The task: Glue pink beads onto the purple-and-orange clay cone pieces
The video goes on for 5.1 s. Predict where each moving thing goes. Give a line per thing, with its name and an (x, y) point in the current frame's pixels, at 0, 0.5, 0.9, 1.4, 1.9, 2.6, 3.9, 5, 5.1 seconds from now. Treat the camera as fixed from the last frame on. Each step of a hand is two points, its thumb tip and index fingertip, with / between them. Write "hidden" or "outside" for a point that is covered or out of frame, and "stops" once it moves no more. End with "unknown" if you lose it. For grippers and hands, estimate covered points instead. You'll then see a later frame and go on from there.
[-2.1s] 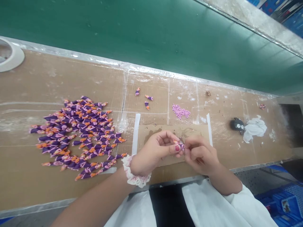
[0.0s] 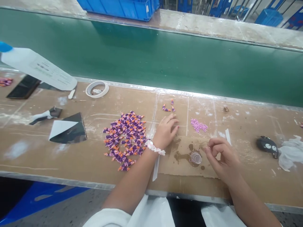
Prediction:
purple-and-orange clay cone: hidden hidden hidden (177, 137) (185, 145) (195, 154) hidden (184, 136) (188, 140)
thin wooden toothpick: (203, 147) (201, 148) (205, 144) hidden hidden hidden hidden (197, 150) (198, 148)
left hand: (177, 126)/(179, 124) (143, 123)/(143, 124) (145, 117)/(146, 120) (182, 133)/(177, 141) (190, 141)/(184, 147) (200, 149)/(196, 155) (192, 153)/(191, 162) (188, 136)/(184, 136) (192, 140)/(188, 140)
right hand: (208, 149)/(214, 160) (208, 148)/(213, 158) (210, 144)/(213, 152) (201, 134)/(198, 135) (200, 132)/(197, 135) (201, 149)/(198, 151) (198, 156)/(204, 156) (202, 156)/(204, 162) (204, 154)/(208, 161)

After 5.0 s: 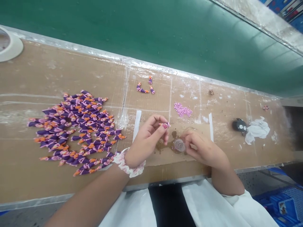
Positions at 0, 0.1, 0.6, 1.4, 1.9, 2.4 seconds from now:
purple-and-orange clay cone: (166, 125) (172, 130) (182, 143) (183, 147) (183, 147) (166, 123)
thin wooden toothpick: (181, 139) (183, 137) (186, 142) (186, 142) (187, 143) (193, 136)
left hand: (171, 125)/(167, 125) (176, 130)/(172, 130) (185, 141)/(183, 142) (185, 147)/(181, 149) (183, 148)/(181, 149) (167, 124)/(165, 123)
right hand: (186, 145)/(189, 151) (188, 143)/(193, 151) (188, 148)/(197, 156) (188, 150)/(196, 163) (190, 150)/(195, 161) (206, 135)/(205, 138)

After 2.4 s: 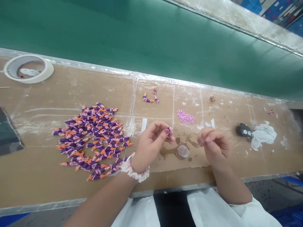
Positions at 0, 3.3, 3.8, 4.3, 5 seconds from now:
purple-and-orange clay cone: (169, 129) (154, 104) stops
thin wooden toothpick: (195, 142) hidden hidden hidden (229, 174)
left hand: (171, 130)/(169, 130) (190, 156)/(188, 152) (193, 158)/(190, 154) (192, 171)/(188, 140) (182, 161)/(188, 159)

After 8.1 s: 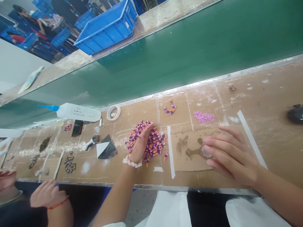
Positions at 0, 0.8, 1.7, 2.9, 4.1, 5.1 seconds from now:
large heap of purple-and-orange clay cones: (144, 140) (134, 133) (127, 142) (126, 139) stops
small heap of purple-and-orange clay cones: hidden (155, 146) (155, 146) (155, 146) (162, 147) (157, 147)
left hand: (142, 136)/(153, 126) (137, 138)/(139, 131) (135, 136)/(137, 133) (138, 150)/(133, 138) (167, 153)/(169, 146) (203, 163)/(200, 162)
right hand: (210, 156)/(206, 154) (212, 158)/(208, 156) (218, 159)/(214, 164) (217, 160)/(214, 164) (215, 158)/(212, 163) (207, 163)/(198, 162)

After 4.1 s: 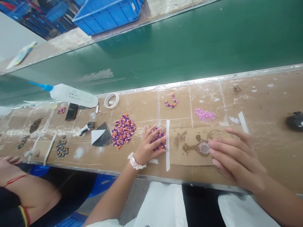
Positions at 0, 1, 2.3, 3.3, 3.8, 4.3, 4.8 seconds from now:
purple-and-orange clay cone: hidden (197, 156) (192, 133) (201, 145) (201, 144) (203, 142) (202, 141)
thin wooden toothpick: hidden hidden (213, 118) (203, 136) (202, 137) (204, 137) hidden
left hand: (164, 147)/(166, 140) (201, 158)/(198, 157) (193, 132)/(194, 133) (203, 143)/(202, 148) (202, 144)/(203, 150) (205, 146)/(206, 152) (202, 143)/(204, 149)
right hand: (214, 155)/(210, 159) (205, 159)/(196, 157) (214, 117)/(213, 121) (205, 145)/(202, 144) (205, 146)/(204, 147) (207, 148)/(208, 150) (206, 147)/(214, 148)

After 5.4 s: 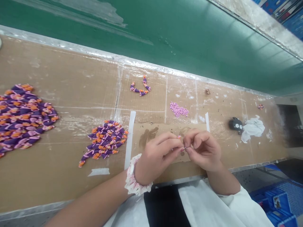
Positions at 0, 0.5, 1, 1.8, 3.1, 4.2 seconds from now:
purple-and-orange clay cone: (181, 143) (178, 136) (183, 146) (175, 135) (179, 141) (178, 144)
thin wooden toothpick: hidden (185, 138) (184, 137) (184, 138) (187, 144) (185, 148)
left hand: (181, 146)/(183, 150) (181, 146)/(183, 147) (183, 148)/(185, 152) (175, 138)/(181, 138) (185, 141)/(181, 143) (186, 146)/(181, 148)
right hand: (186, 150)/(196, 151) (192, 148)/(202, 150) (187, 149)/(197, 152) (189, 147)/(196, 150) (186, 147)/(196, 160) (187, 150)/(192, 163)

